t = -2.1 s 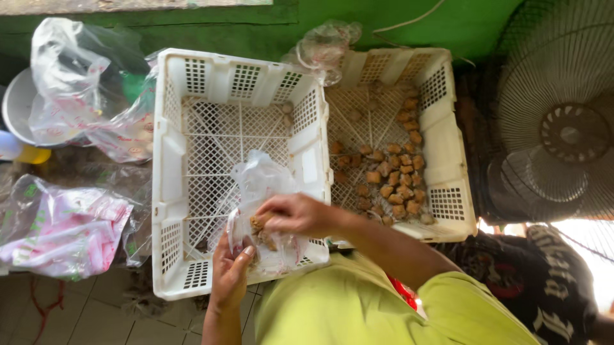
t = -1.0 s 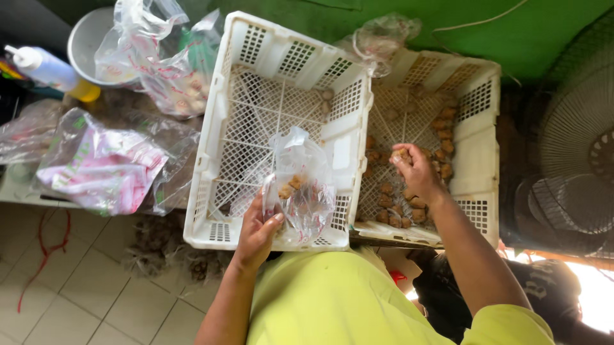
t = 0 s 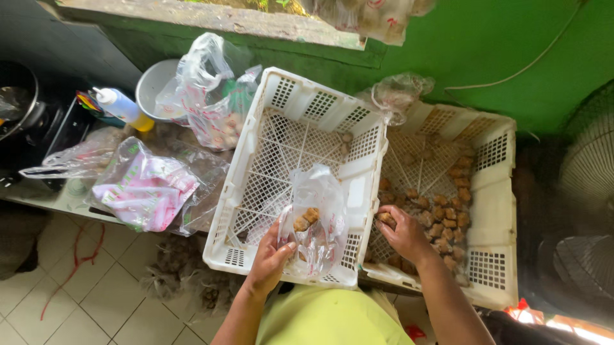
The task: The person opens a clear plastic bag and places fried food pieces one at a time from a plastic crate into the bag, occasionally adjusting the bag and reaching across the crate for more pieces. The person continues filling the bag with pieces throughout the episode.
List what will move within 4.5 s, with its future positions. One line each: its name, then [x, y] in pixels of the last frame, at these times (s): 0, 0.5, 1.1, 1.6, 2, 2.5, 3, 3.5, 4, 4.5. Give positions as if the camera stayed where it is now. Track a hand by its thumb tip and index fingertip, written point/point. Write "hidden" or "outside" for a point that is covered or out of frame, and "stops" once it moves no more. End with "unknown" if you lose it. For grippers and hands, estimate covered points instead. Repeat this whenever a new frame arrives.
clear plastic bag with red print: [316, 220] [314, 218] [315, 215] [316, 214] [310, 211] [310, 204] stops
brown fried food piece: [386, 218] [382, 217] [382, 213] [399, 201] [312, 217] stops
left hand: [292, 247]/[290, 214] [293, 240]/[290, 207] [296, 235]/[295, 202] [297, 234]/[295, 199] [291, 232]/[288, 201] [293, 235]/[293, 203] [293, 238]/[293, 205] stops
right hand: [377, 223]/[381, 211] [373, 222]/[376, 210] [373, 215]/[376, 202] [385, 194]/[396, 187] [312, 224]/[307, 208] [308, 223]/[302, 207] [308, 222]/[304, 206] [306, 224]/[303, 208] stops

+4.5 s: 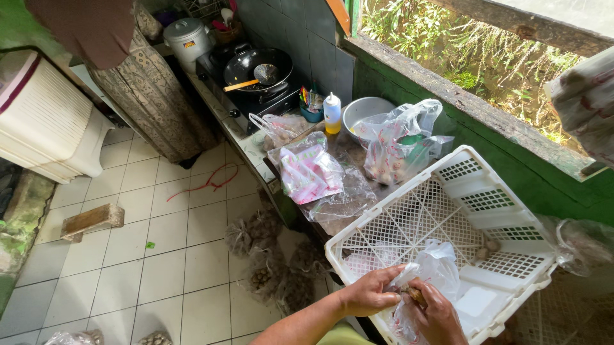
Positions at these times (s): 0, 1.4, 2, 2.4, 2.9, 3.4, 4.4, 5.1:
clear plastic bag with red print: [428, 284] [429, 286] [420, 294] [429, 289] [431, 289] [426, 292] [435, 296] [435, 298]
brown fried food piece: [415, 295] [412, 300] [436, 324] [430, 318] [437, 318] [399, 306] hidden hidden
left hand: [397, 299]/[412, 268] [393, 306]/[408, 278] [381, 308]/[396, 281] [403, 302]/[419, 275] [404, 302]/[416, 273] [394, 307]/[409, 276] [405, 299]/[412, 283] [415, 300]/[422, 294]
right hand: [407, 298]/[410, 283] [410, 310]/[409, 295] [426, 325]/[435, 309] [422, 318]/[431, 303] [426, 315]/[434, 303] [394, 309]/[397, 298] outside outside/[493, 310]

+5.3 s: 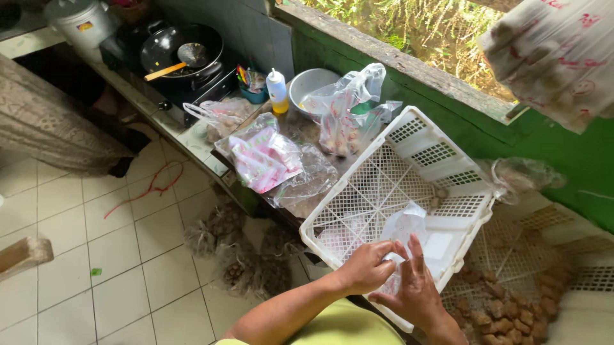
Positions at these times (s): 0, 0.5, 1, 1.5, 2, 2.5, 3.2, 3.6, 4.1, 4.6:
clear plastic bag with red print: [401, 240] [393, 245] [389, 249] [386, 248] [398, 248] [476, 239] [484, 275] [520, 303] [558, 312] [544, 318]
left hand: [391, 262]/[403, 252] [389, 291]/[395, 280] [393, 291]/[397, 279] [387, 289]/[396, 278] [385, 252]/[379, 225] [412, 244]/[430, 224] [572, 330]/[570, 306] [479, 279]/[489, 275] [549, 287]/[562, 277] [551, 276]/[558, 269]
right hand: [373, 297]/[401, 244] [375, 277]/[378, 258] [376, 276]/[376, 267] [373, 274]/[375, 266] [393, 248]/[388, 251] [517, 238]/[496, 222] [518, 299]/[542, 293] [584, 317]/[549, 300] [549, 302]/[552, 287] [534, 327]/[540, 312]

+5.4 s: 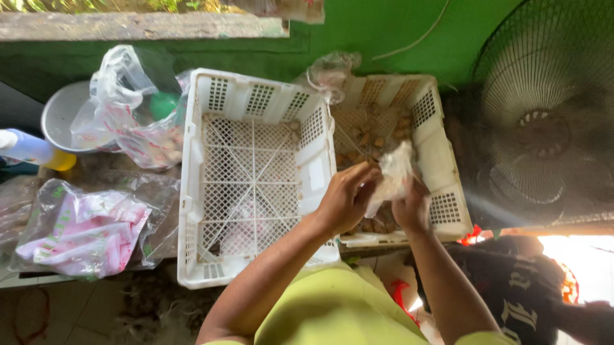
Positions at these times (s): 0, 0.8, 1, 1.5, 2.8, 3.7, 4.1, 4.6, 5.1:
clear plastic bag with red print: [391, 177] [279, 177] [287, 185] [293, 188] [250, 226] [265, 227] stops
brown fried food piece: hidden hidden hidden [368, 200] hidden [286, 236] [288, 238] [290, 237] [283, 242]
brown fried food piece: hidden hidden hidden hidden hidden [305, 228] [280, 223] stops
brown fried food piece: hidden hidden hidden hidden hidden hidden [371, 179] [297, 218] [291, 237]
left hand: [376, 180]/[379, 174] [306, 197]/[315, 164] [269, 208]/[271, 183] [281, 212]/[283, 198] [271, 242]/[282, 255] [259, 229]/[268, 224] [266, 234]/[264, 219] [263, 234]/[254, 215] [260, 232]/[257, 213]
right hand: [388, 182]/[394, 156] [319, 169]/[311, 152] [337, 197]/[336, 169] [358, 206]/[354, 184] [278, 231]/[272, 227] [312, 224]/[303, 214] [376, 191]/[374, 180] [322, 215]/[319, 203] [369, 213]/[366, 209]

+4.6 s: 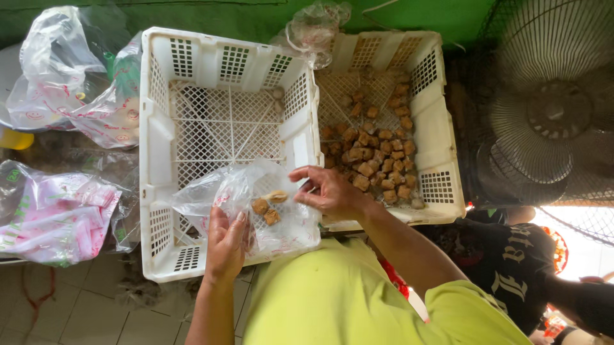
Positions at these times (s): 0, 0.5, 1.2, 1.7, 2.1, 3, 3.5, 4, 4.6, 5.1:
brown fried food piece: [277, 197] [272, 217] [272, 217] [269, 215] [269, 215] hidden hidden hidden hidden hidden
brown fried food piece: hidden hidden [339, 173] [279, 194] [260, 203] [266, 196] hidden hidden hidden hidden
brown fried food piece: hidden hidden hidden hidden hidden hidden hidden hidden [355, 101] [283, 204]
left hand: [240, 216]/[232, 194] [238, 213]/[235, 192] [237, 212]/[237, 192] [234, 213]/[233, 194] [228, 213]/[231, 200] [241, 210]/[245, 189] [231, 214]/[238, 195] [225, 214]/[233, 194] stops
right hand: [305, 194]/[302, 180] [360, 185]/[357, 180] [342, 181]/[340, 173] [302, 194]/[294, 176] [329, 194]/[316, 187] [344, 187]/[344, 180] [318, 177]/[323, 172] [343, 206]/[339, 201] [350, 111]/[347, 106] [293, 209]/[284, 204]

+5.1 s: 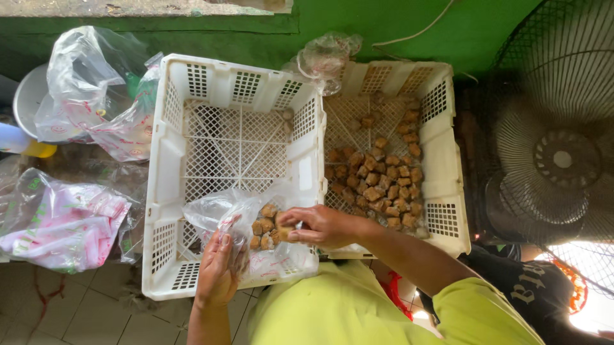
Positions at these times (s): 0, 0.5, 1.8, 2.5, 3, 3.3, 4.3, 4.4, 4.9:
brown fried food piece: hidden hidden hidden hidden [395, 152] [314, 212] hidden hidden hidden
right hand: [294, 233]/[287, 226] [362, 125]/[352, 114] [391, 151]/[389, 138] [394, 149]/[395, 138] [401, 156]/[399, 145] [323, 222]/[313, 204] [341, 167]/[338, 158] [356, 161]/[347, 152] [308, 200]/[304, 188]

